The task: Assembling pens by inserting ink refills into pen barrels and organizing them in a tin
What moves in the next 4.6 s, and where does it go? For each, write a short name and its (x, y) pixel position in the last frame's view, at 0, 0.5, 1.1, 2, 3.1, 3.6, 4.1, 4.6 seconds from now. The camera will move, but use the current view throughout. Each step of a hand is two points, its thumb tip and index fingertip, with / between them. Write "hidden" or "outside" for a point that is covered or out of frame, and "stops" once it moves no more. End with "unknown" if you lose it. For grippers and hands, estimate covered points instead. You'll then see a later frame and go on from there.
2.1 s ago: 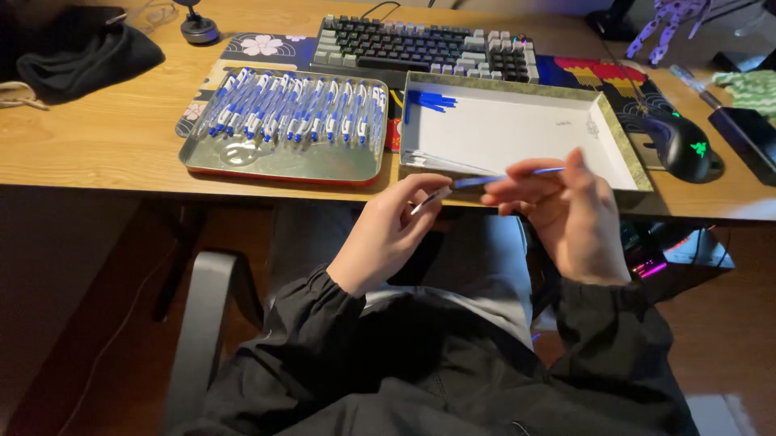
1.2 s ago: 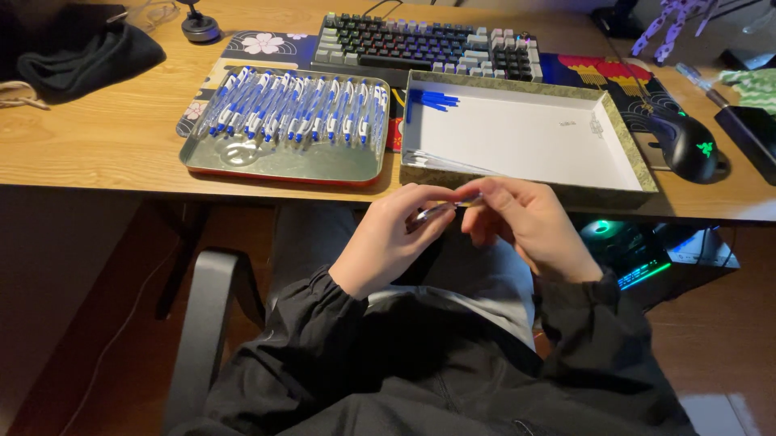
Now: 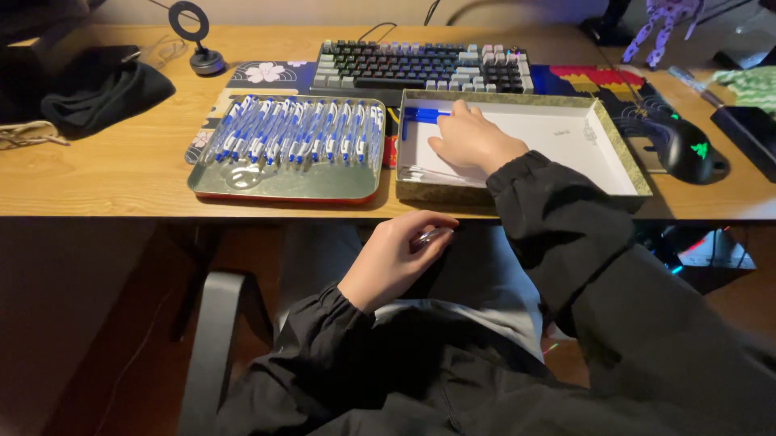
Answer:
clear pen barrel with white clip: (424, 239) (419, 233) (407, 221) (409, 222) (411, 224) (405, 226) (409, 227) (425, 216)
blue pen plunger: hidden (437, 142) (516, 110) (482, 194) (464, 199) (457, 208) (445, 214) (465, 200)
left hand: (450, 237)/(457, 220) (444, 233)/(450, 217) (428, 214)/(434, 200) (439, 214)/(440, 200) (441, 219)/(444, 207) (439, 216)/(439, 206) (444, 220)/(442, 208) (435, 223)/(441, 205)
right hand: (434, 143)/(446, 131) (457, 146)/(468, 156) (497, 130)/(490, 145) (467, 199)/(465, 193) (455, 205)/(455, 193) (445, 220)/(444, 199) (445, 208)/(441, 206) (479, 186)/(456, 192)

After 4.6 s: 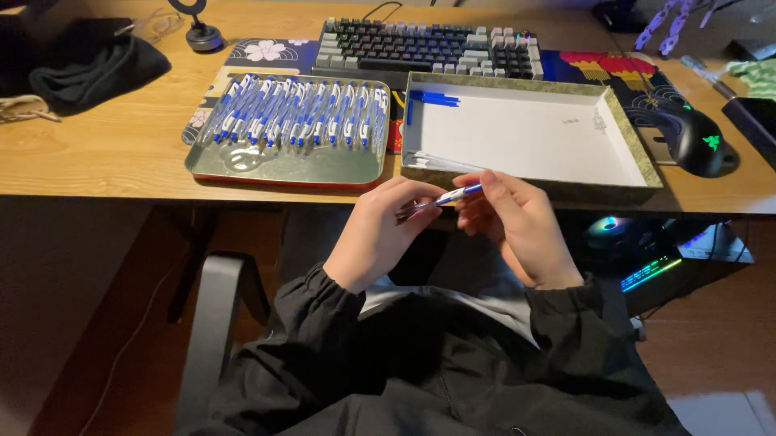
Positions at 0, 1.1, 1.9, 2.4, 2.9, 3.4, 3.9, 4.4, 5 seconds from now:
clear pen barrel with white clip: (427, 205) (425, 215) (440, 212) (447, 204) (455, 207) (404, 187) (266, 98) (296, 105) (299, 112)
blue pen plunger: (469, 190) (463, 208) (476, 207) (486, 190) (495, 191) (443, 167) (232, 116) hidden hidden
left hand: (437, 212)/(444, 194) (436, 221)/(447, 205) (446, 219)/(448, 209) (447, 207)/(446, 208) (457, 215)/(456, 207) (410, 193)/(408, 182) (272, 103)/(271, 95) (300, 102)/(303, 93) (298, 109)/(297, 120)
right hand: (484, 175)/(460, 181) (472, 192)/(453, 201) (483, 184)/(472, 161) (520, 167)/(500, 144) (508, 166)/(485, 150) (498, 169)/(480, 167) (489, 181)/(471, 181) (483, 185)/(465, 188) (483, 187)/(465, 190)

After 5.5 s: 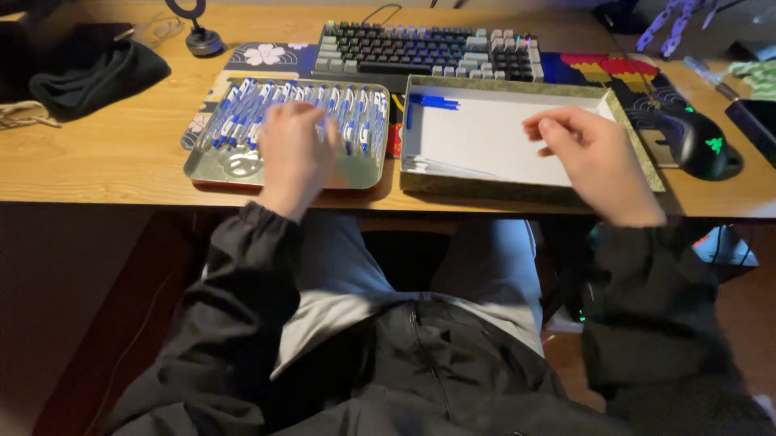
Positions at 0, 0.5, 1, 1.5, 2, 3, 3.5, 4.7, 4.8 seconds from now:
clear pen barrel with white clip: (451, 167) (451, 167) (451, 167) (451, 167) (428, 177) (380, 185) (422, 195) (433, 211) (433, 211)
left hand: (332, 126)/(328, 121) (409, 194)/(401, 172) (405, 201)/(396, 161) (414, 213)/(415, 174) (416, 213)/(416, 178) (406, 184)/(410, 160) (432, 205)/(439, 190) (439, 219)/(446, 207) (438, 221)/(445, 208)
right hand: (542, 123)/(529, 120) (542, 143)/(558, 128) (540, 135)/(549, 113) (417, 163)/(411, 148) (421, 167)/(412, 157) (404, 183)/(395, 158) (521, 143)/(558, 125) (561, 144)/(579, 146) (572, 144)/(571, 160)

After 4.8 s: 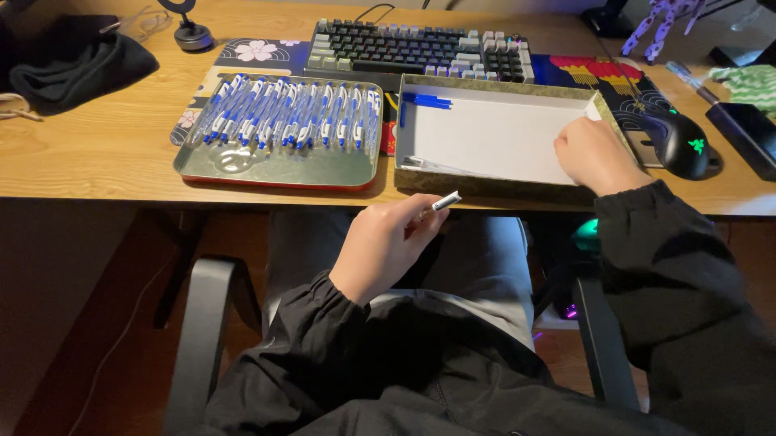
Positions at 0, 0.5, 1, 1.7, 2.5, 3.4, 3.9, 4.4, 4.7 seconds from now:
clear pen barrel with white clip: (433, 207) (430, 208) (419, 193) (423, 198) (424, 200) (414, 200) (423, 207) stops
small metal spring: hidden hidden (482, 177) (452, 185) hidden hidden hidden hidden hidden
left hand: (435, 219)/(442, 206) (434, 218)/(443, 204) (435, 200)/(436, 186) (432, 206)/(438, 186) (438, 206)/(440, 191) (429, 208)/(427, 194) (436, 213)/(433, 201) stops
right hand: (563, 145)/(561, 160) (550, 154)/(541, 160) (490, 180)/(475, 161) (463, 188)/(450, 172) (462, 115)/(462, 129) (485, 165)/(484, 159) (603, 187)/(597, 199) (600, 187)/(608, 196) (589, 185)/(597, 193)

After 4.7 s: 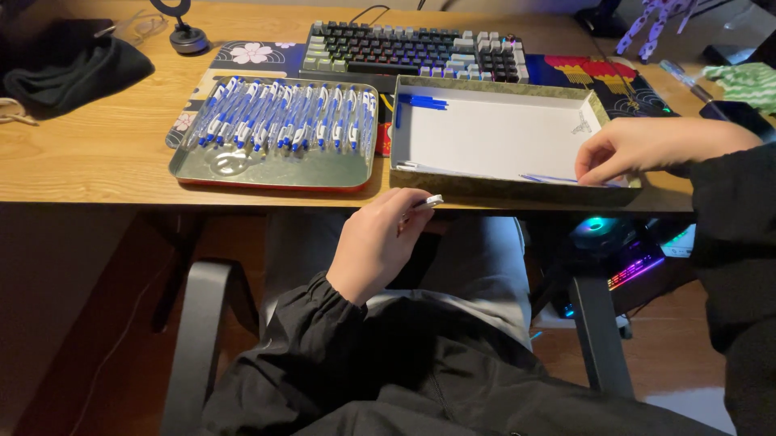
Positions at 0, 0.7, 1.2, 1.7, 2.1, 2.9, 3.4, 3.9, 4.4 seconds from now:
clear pen barrel with white clip: (420, 206) (414, 200) (406, 203) (410, 213) (407, 210) (406, 213) (407, 213) (408, 215) (397, 210)
thin blue ink refill: (567, 182) (542, 137) (508, 175) (511, 175) (489, 185) (495, 172) (492, 174) (470, 186) hidden
left hand: (427, 213)/(426, 205) (421, 211)/(434, 180) (431, 203)/(434, 192) (445, 210)/(446, 207) (442, 206)/(447, 204) (436, 208)/(438, 208) (438, 207)/(445, 202) (438, 210)/(443, 195) (433, 206)/(428, 204)
right hand: (581, 183)/(590, 192) (562, 146)/(548, 149) (553, 178)/(505, 179) (580, 135)/(513, 183) (544, 149)/(491, 190) (554, 128)/(496, 175) (549, 131)/(488, 172) (517, 144)/(472, 180) (472, 100)/(470, 117)

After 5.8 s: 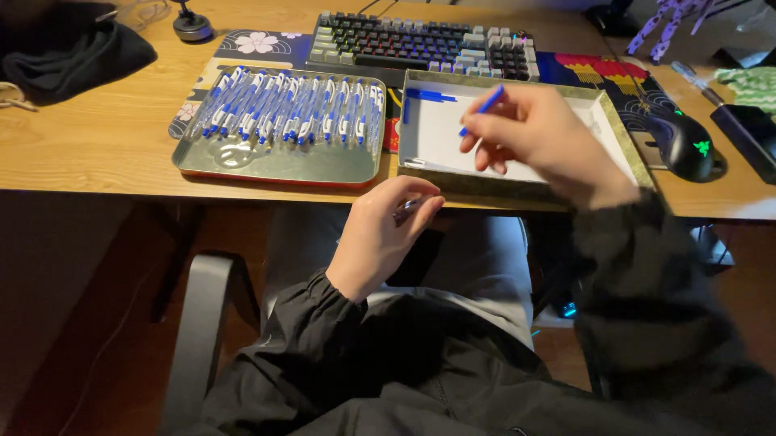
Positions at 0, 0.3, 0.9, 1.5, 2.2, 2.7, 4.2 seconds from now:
clear pen barrel with white clip: (406, 207) (417, 211) (411, 209) (411, 205) (411, 209) (425, 207) (464, 214)
blue pen plunger: (483, 111) (481, 193) (470, 191) (455, 193) (457, 196) (463, 193) hidden
left hand: (439, 203)/(439, 194) (448, 207)/(449, 199) (447, 205)/(445, 196) (443, 202)/(443, 192) (445, 205)/(446, 196) (446, 214)/(447, 185) (451, 218)/(464, 209)
right hand: (470, 125)/(461, 121) (466, 204)/(463, 192) (466, 198)/(463, 180) (470, 194)/(466, 180) (471, 187)/(471, 189) (473, 187)/(472, 186) (468, 195)/(484, 138)

